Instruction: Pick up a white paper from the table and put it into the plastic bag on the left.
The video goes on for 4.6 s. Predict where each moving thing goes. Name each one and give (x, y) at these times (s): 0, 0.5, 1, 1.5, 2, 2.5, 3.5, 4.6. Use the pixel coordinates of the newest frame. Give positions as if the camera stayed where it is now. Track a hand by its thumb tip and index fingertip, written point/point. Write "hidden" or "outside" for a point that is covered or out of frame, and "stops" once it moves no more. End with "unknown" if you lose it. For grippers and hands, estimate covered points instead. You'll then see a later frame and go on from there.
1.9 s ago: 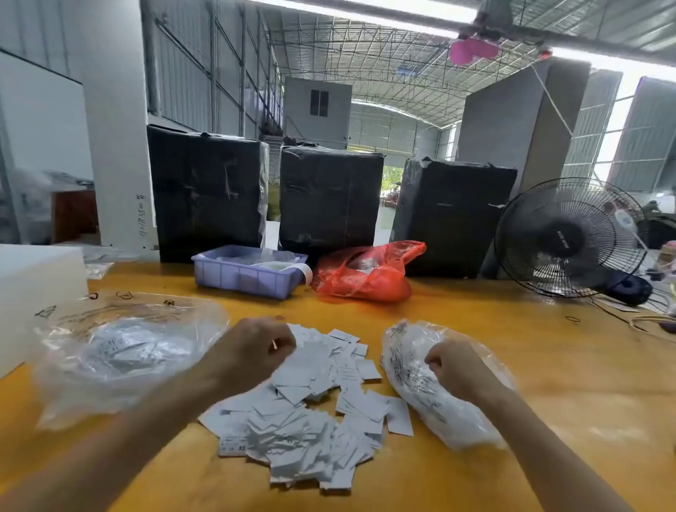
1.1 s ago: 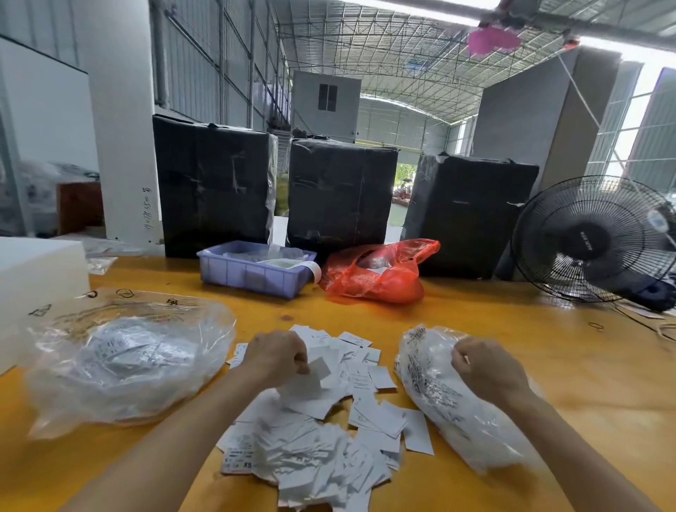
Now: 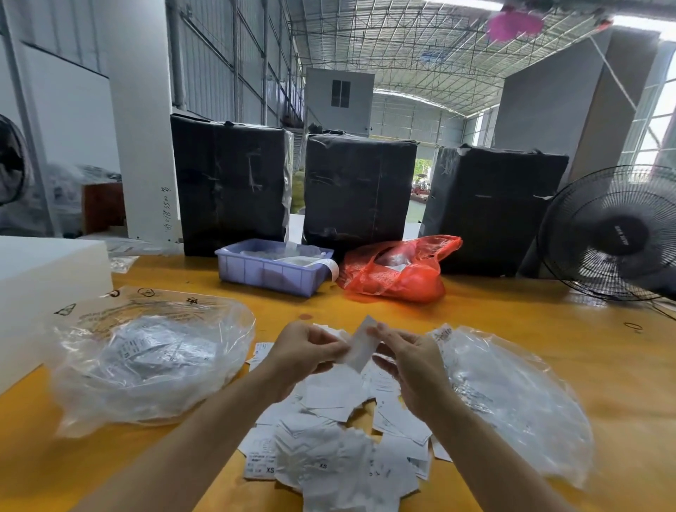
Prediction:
white paper tag: (361, 344) (362, 361) (364, 360) (368, 355) (374, 353) (374, 355) (415, 320) (417, 340)
left hand: (348, 345)/(347, 351) (358, 353)/(353, 360) (360, 336)/(358, 338) (360, 320)/(349, 329) (378, 335)/(369, 324) (369, 335)/(370, 338) (378, 359)/(371, 349) (373, 369)/(369, 358)
right hand: (374, 324)/(363, 333) (351, 339)/(353, 345) (368, 345)/(371, 352) (373, 344)/(383, 346) (372, 342)/(381, 342) (374, 343)/(379, 344) (412, 319)/(412, 311) (403, 336)/(417, 313)

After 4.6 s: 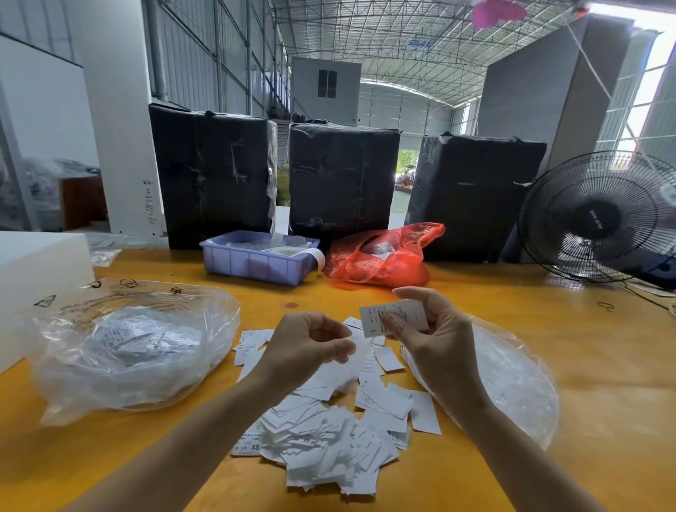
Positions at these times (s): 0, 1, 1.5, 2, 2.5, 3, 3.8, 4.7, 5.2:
white paper tag: (393, 318) (364, 359) (342, 354) (270, 318) hidden hidden hidden hidden hidden
left hand: (353, 348)/(349, 337) (351, 341)/(363, 344) (345, 320)/(348, 319) (272, 300)/(270, 302) (202, 305)/(195, 285) (338, 362)/(337, 343) (356, 316)/(363, 311) (343, 317)/(346, 330) (320, 326)/(325, 334)
right hand: (380, 315)/(393, 292) (358, 349)/(357, 333) (348, 344)/(354, 317) (341, 356)/(337, 345) (415, 342)/(403, 345) (468, 354)/(461, 362) (418, 309)/(406, 312) (355, 339)/(351, 341) (304, 395)/(330, 363)

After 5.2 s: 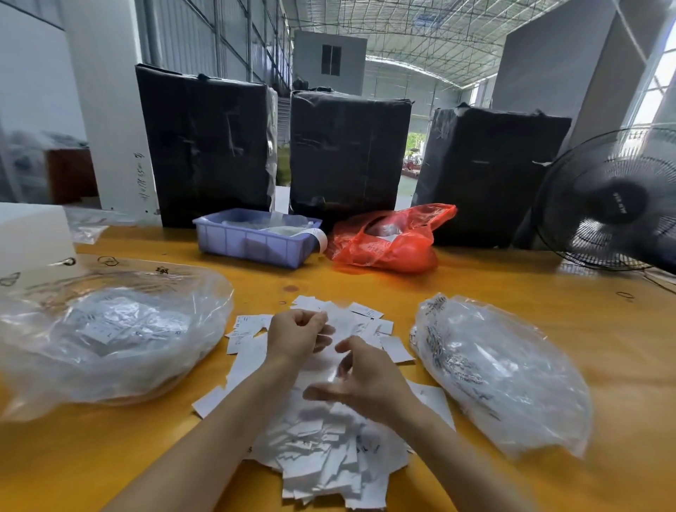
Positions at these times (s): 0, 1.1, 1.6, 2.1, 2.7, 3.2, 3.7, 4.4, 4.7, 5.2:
white paper tag: hidden hidden hidden hidden hidden hidden hidden (355, 316) (368, 305) (382, 293)
left hand: (322, 313)/(327, 322) (338, 318)/(334, 308) (354, 302)/(345, 299) (353, 307)/(347, 314) (347, 298)/(339, 305) (323, 311)/(315, 312) (320, 313)/(307, 301) (334, 316)/(326, 297) (343, 319)/(335, 298) (353, 321)/(347, 302)
right hand: (304, 389)/(333, 353) (452, 299)/(470, 289) (359, 318)/(357, 322) (331, 330)/(332, 336) (343, 329)/(345, 329) (336, 319)/(337, 322) (308, 388)/(321, 350) (371, 327)/(352, 311) (364, 306)/(380, 283) (371, 295)/(371, 289)

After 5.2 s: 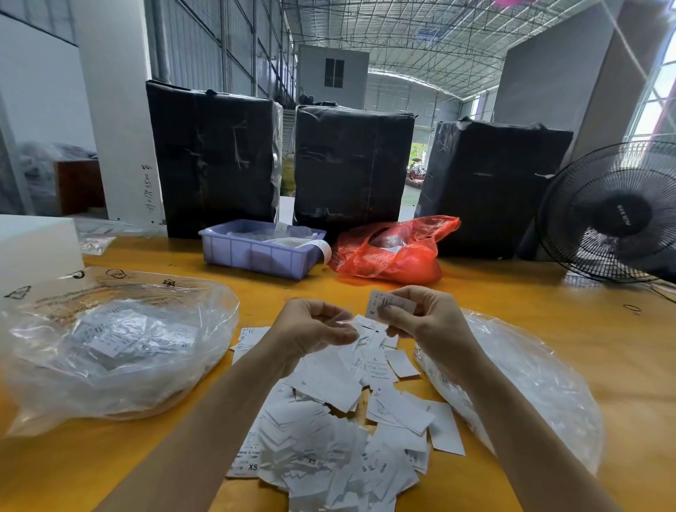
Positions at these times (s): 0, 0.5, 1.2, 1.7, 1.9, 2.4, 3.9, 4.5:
white paper tag: (389, 307) (384, 314) (384, 316) (389, 307) (387, 313) (375, 336) (289, 310) hidden
left hand: (360, 335)/(354, 316) (364, 336)/(357, 317) (362, 325)/(361, 324) (362, 325)/(361, 322) (364, 324)/(361, 322) (362, 323)/(361, 322) (303, 291)/(297, 299) (199, 293)/(180, 277)
right hand: (377, 309)/(378, 303) (370, 318)/(376, 309) (374, 319)/(376, 311) (378, 308)/(385, 300) (374, 314)/(380, 306) (363, 341)/(367, 329) (374, 322)/(371, 316) (493, 369)/(489, 372)

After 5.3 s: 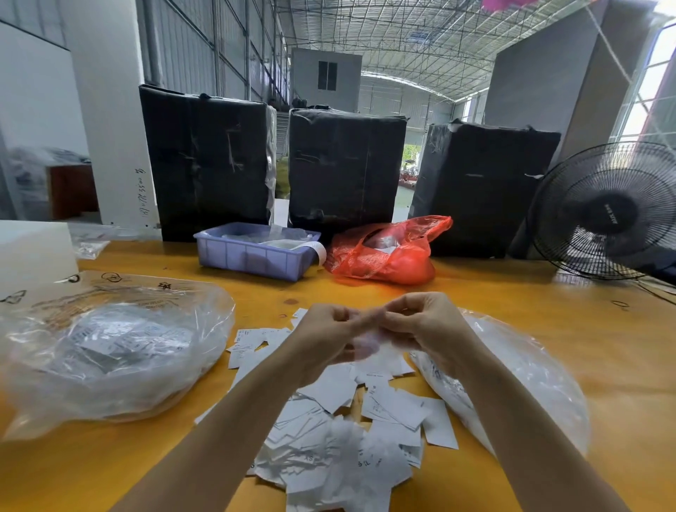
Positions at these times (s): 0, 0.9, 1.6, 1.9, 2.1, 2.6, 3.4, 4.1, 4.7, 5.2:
white paper tag: hidden hidden hidden hidden hidden hidden (358, 357) (363, 311) (383, 299) (383, 302)
left hand: (385, 310)/(381, 330) (370, 326)/(356, 319) (367, 316)/(360, 319) (372, 326)/(359, 324) (365, 338)/(355, 331) (345, 302)/(336, 309) (330, 307)/(321, 306) (342, 300)/(331, 300) (357, 306)/(350, 306) (354, 310)/(349, 309)
right hand: (374, 318)/(377, 317) (440, 306)/(469, 313) (479, 374)/(493, 372) (403, 292)/(413, 290) (342, 325)/(342, 312) (359, 314)/(357, 323) (363, 365)/(353, 362) (374, 309)/(356, 305) (376, 288)/(374, 276) (376, 292)/(375, 280)

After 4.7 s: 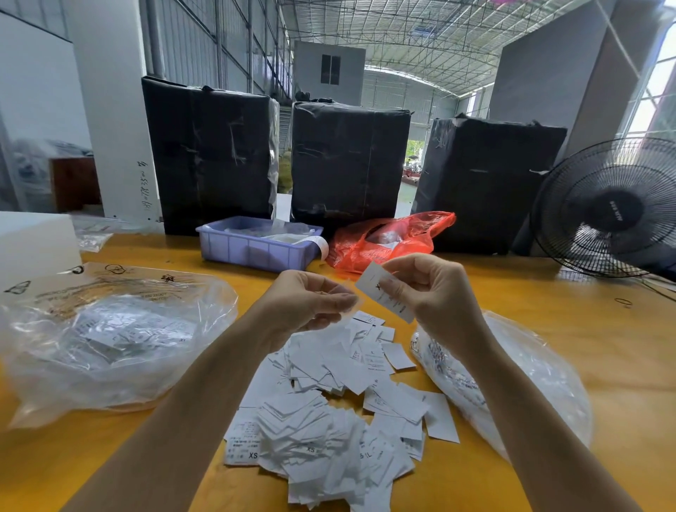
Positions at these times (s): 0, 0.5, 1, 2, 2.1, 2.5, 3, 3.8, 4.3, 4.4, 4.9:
white paper tag: (387, 292) (387, 295) (384, 300) (377, 318) (378, 317) (391, 302) (388, 308) (390, 304) (389, 303) (389, 305) (383, 323)
right hand: (379, 282)/(378, 270) (380, 285)/(378, 273) (378, 288)/(377, 275) (365, 307)/(366, 298) (367, 306)/(366, 300) (385, 287)/(385, 286) (380, 293)/(381, 293) (381, 287)/(382, 287) (382, 288)/(382, 286) (380, 290)/(381, 289) (367, 310)/(370, 310)

